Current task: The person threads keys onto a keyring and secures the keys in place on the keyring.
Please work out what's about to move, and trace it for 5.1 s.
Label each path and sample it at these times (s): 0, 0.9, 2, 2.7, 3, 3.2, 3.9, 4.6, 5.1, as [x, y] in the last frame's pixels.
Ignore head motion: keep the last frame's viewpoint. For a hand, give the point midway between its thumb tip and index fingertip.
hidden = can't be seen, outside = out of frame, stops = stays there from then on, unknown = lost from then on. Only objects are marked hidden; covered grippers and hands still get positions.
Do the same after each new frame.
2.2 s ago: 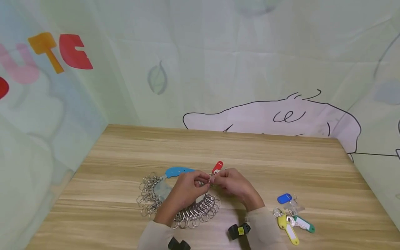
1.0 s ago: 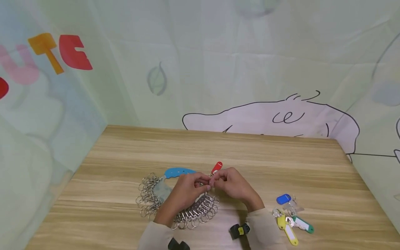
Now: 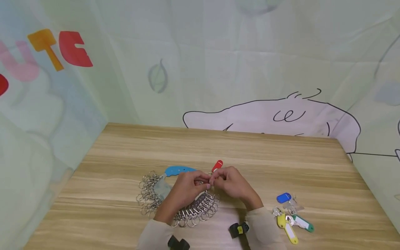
key with blue tag: [285, 199] [285, 199] [285, 199] [285, 181] [273, 167] [267, 166] [244, 174] [223, 184] [221, 188]
right hand: [205, 181] [206, 183] [291, 180] [278, 177] [265, 156] [251, 154] [228, 164] [209, 177] [206, 181]

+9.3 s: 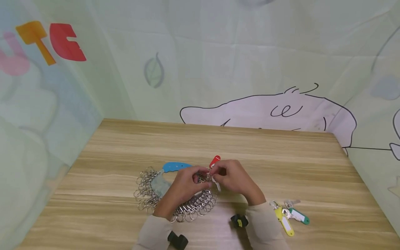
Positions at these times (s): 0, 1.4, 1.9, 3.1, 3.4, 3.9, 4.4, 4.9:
key with blue tag: [217, 183] [219, 183] [219, 184] [217, 175] [220, 177] [225, 181] [228, 182] [228, 182]
right hand: [205, 175] [206, 173] [205, 176] [207, 172] [211, 174] [218, 177] [236, 166] [270, 152]

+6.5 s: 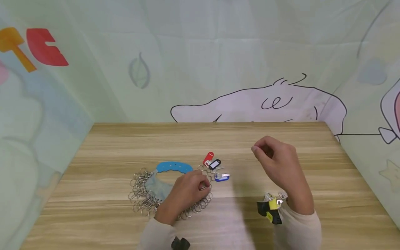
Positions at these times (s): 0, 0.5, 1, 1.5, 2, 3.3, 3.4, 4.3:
left hand: [202, 187] [201, 187] [200, 189] [199, 190] [192, 170] [198, 183] [198, 181] [197, 179]
right hand: [245, 148] [242, 150] [241, 150] [238, 153] [206, 178] [197, 175] [197, 174] [197, 171]

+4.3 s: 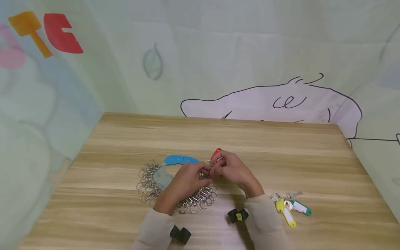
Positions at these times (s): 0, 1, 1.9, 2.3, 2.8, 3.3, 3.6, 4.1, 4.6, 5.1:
right hand: [206, 167] [204, 169] [204, 167] [204, 167] [204, 169] [203, 167] [204, 168] [204, 167] [204, 168] [232, 163]

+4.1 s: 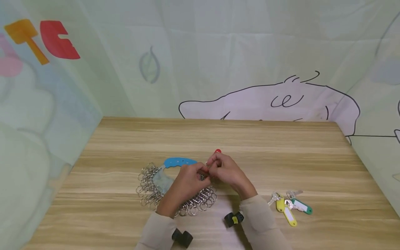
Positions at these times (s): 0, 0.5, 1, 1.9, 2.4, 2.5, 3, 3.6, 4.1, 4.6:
key with yellow tag: [279, 203] [279, 203] [279, 202] [280, 202] [276, 194] [273, 185] [225, 169] [220, 178] [222, 178] [222, 181]
right hand: [204, 168] [204, 169] [231, 163] [282, 193] [270, 183] [263, 176] [214, 159] [208, 170] [209, 170] [207, 174]

